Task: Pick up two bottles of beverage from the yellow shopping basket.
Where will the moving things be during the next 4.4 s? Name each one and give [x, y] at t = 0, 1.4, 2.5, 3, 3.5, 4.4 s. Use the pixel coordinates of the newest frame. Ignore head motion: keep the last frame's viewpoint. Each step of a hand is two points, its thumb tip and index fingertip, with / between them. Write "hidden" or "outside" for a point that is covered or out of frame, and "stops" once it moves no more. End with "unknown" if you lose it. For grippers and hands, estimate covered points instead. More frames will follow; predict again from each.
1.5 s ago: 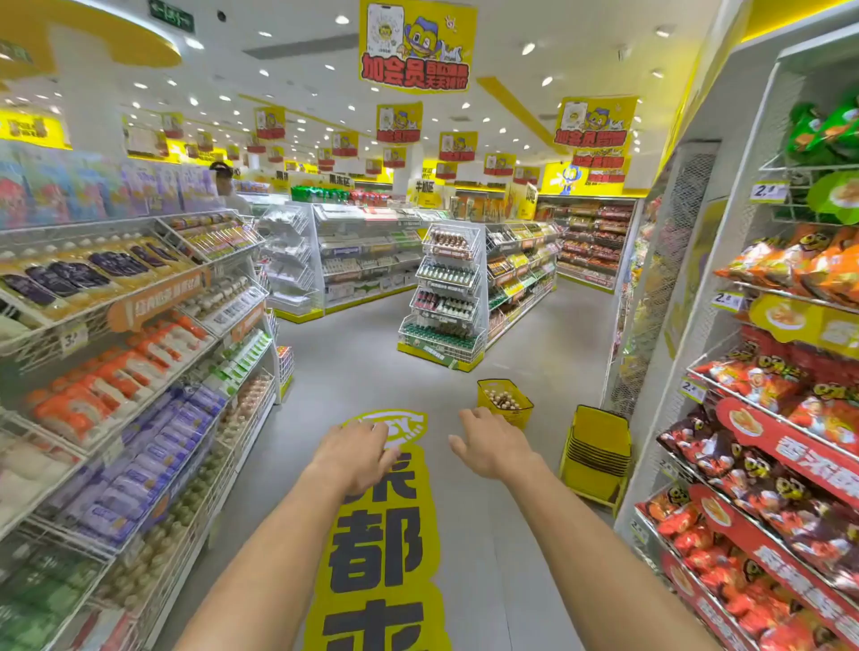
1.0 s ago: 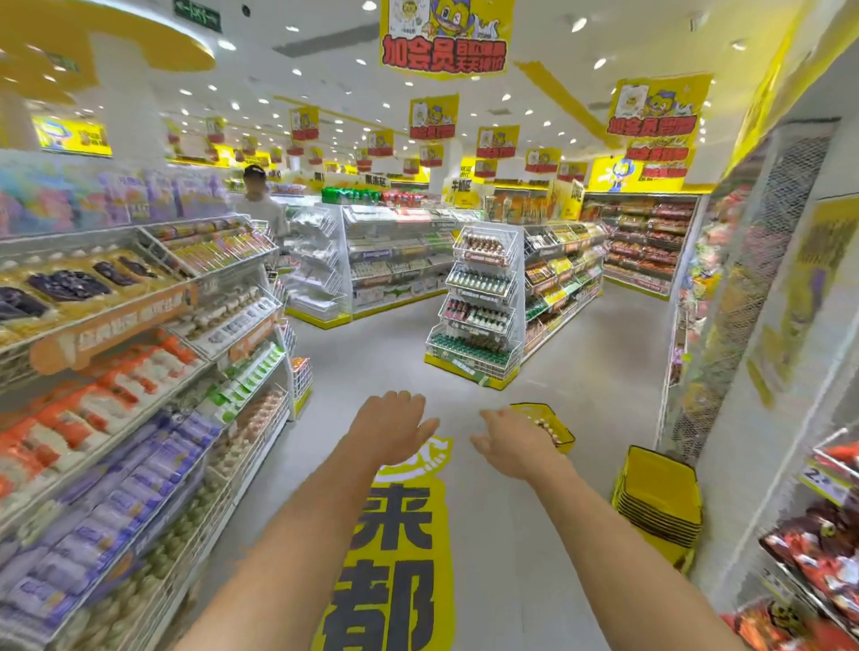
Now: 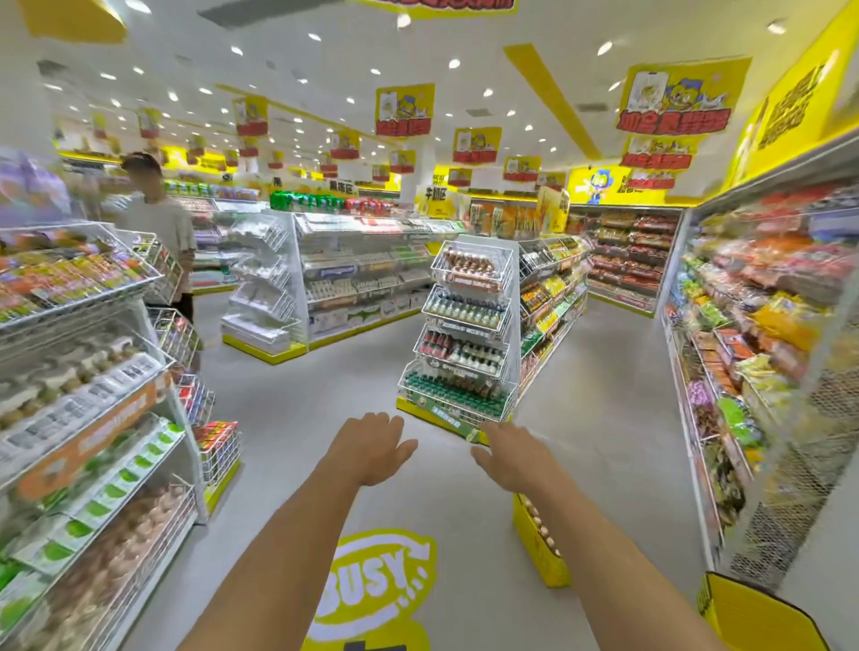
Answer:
brown Nescafe coffee bottle: hidden hidden [562, 510] [562, 510] [562, 510] [569, 493]
left hand: [411, 440]/[390, 433] [472, 314]/[463, 316] [610, 351]/[611, 355] [581, 401]/[578, 405] [558, 472]/[555, 474] [560, 486]/[563, 484]
right hand: [474, 447]/[487, 436] [493, 321]/[499, 321] [619, 366]/[630, 372] [596, 420]/[604, 429] [567, 488]/[571, 496] [567, 491]/[573, 494]

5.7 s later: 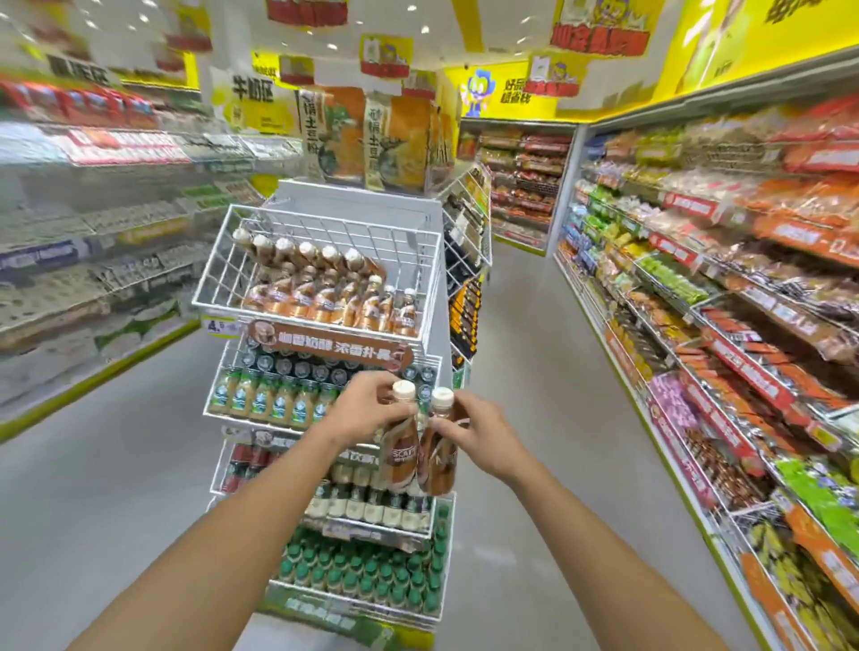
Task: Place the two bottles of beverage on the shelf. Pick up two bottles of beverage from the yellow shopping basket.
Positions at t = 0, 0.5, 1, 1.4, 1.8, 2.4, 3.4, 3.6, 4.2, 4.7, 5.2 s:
brown Nescafe coffee bottle: [399, 439] [348, 290] [354, 290] [356, 301] [357, 310] stops
brown Nescafe coffee bottle: [438, 444] [371, 291] [386, 298] [389, 307] [392, 311] [399, 317] stops
left hand: [417, 410]/[414, 401] [360, 262]/[359, 257] [365, 262]/[364, 261] [366, 270]/[362, 276] [362, 280]/[353, 284] [352, 270]/[340, 274] [656, 498]/[653, 460] outside outside outside outside
right hand: [428, 419]/[440, 415] [372, 268]/[378, 271] [381, 277]/[388, 279] [385, 288]/[390, 290] [390, 293]/[399, 296] [381, 280]/[401, 278] [771, 567]/[814, 561] outside outside outside outside

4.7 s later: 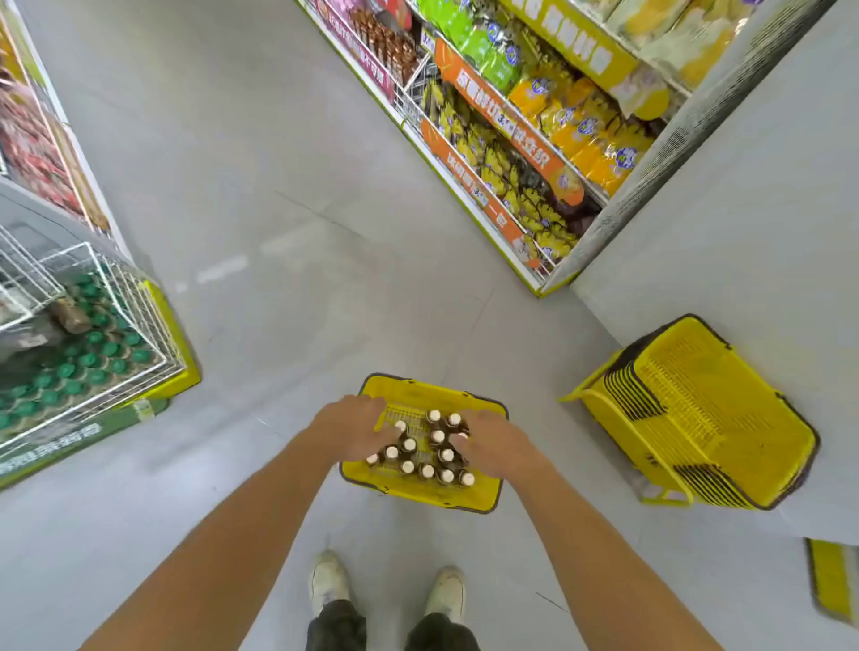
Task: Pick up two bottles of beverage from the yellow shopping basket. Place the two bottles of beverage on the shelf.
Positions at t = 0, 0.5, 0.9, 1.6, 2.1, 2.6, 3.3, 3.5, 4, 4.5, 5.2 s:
brown Nescafe coffee bottle: [400, 430] [400, 430] [402, 426] [130, 262] hidden hidden hidden hidden hidden hidden hidden
brown Nescafe coffee bottle: [434, 420] [434, 420] [432, 417] [255, 250] hidden hidden hidden hidden hidden hidden hidden
left hand: [397, 425]/[376, 415] [403, 429]/[394, 419] [404, 427]/[402, 422] [144, 246]/[135, 220] unknown
right hand: [456, 433]/[466, 425] [429, 424]/[437, 416] [431, 417]/[440, 409] [261, 215]/[271, 196] unknown

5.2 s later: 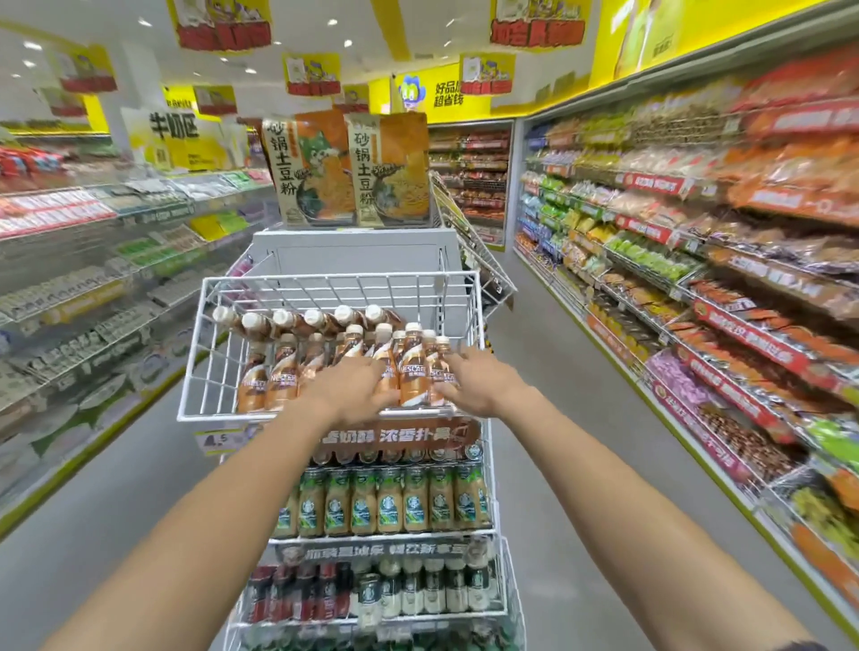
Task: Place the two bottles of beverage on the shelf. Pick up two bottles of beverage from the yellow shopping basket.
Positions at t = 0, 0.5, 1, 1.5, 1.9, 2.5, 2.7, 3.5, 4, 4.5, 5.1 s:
brown Nescafe coffee bottle: hidden hidden outside outside outside outside outside outside outside [564, 632] [393, 362]
brown Nescafe coffee bottle: hidden hidden outside outside outside outside outside outside outside [617, 619] [442, 358]
left hand: [401, 390]/[382, 375] [621, 569]/[583, 530] outside outside outside outside outside outside outside [557, 555]/[547, 534] [405, 326]/[389, 316]
right hand: [434, 381]/[448, 358] [745, 610]/[759, 571] outside outside outside outside outside outside outside [593, 561]/[582, 555] [438, 320]/[436, 331]

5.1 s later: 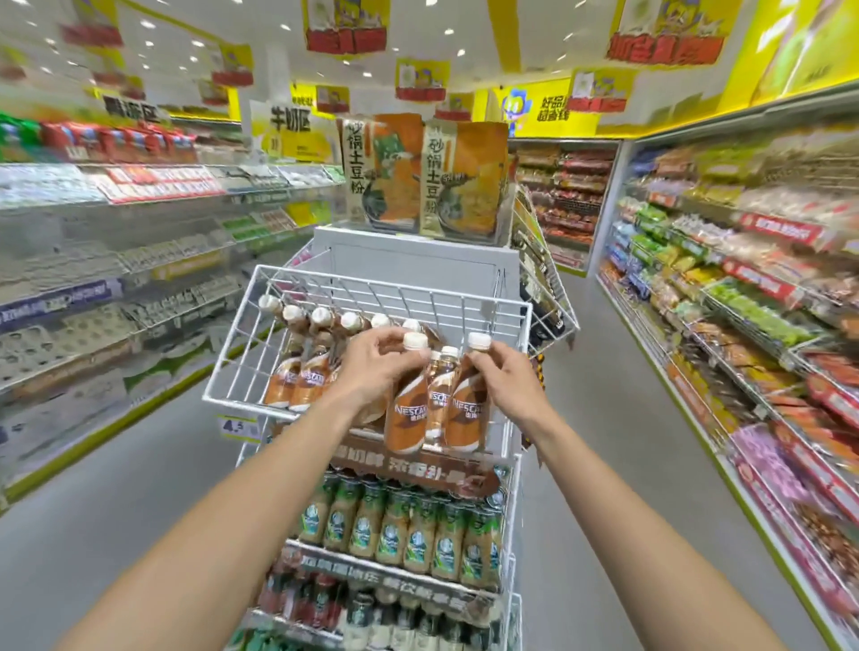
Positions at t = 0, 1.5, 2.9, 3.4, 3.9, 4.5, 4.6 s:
brown Nescafe coffee bottle: [408, 396] [346, 383] [339, 382] stops
brown Nescafe coffee bottle: [468, 399] [491, 412] [485, 399] stops
left hand: [431, 357]/[418, 341] [364, 339]/[360, 341] [540, 519]/[534, 471] unknown
right hand: [473, 355]/[470, 366] [494, 373]/[507, 364] [628, 551]/[671, 519] unknown

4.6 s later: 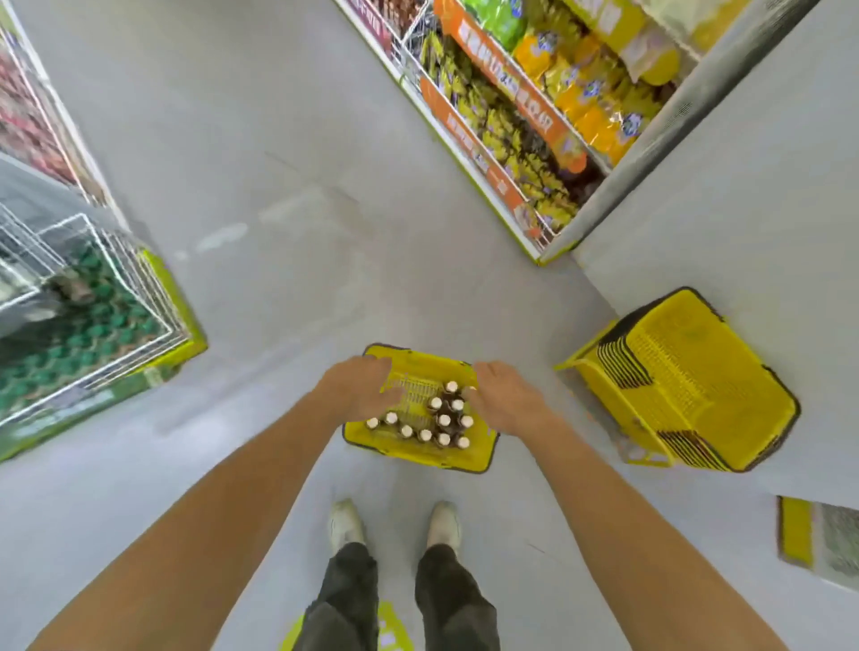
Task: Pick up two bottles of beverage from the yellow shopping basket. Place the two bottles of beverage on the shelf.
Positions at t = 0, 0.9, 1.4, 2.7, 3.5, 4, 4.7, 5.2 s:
brown Nescafe coffee bottle: [391, 420] [393, 417] [368, 380] hidden hidden hidden outside hidden
brown Nescafe coffee bottle: [435, 405] [433, 402] [401, 374] hidden hidden hidden hidden hidden
left hand: [401, 387]/[385, 371] [397, 422]/[395, 415] [368, 388]/[366, 373] unknown
right hand: [469, 387]/[480, 373] [432, 407]/[435, 398] [400, 376]/[404, 358] unknown

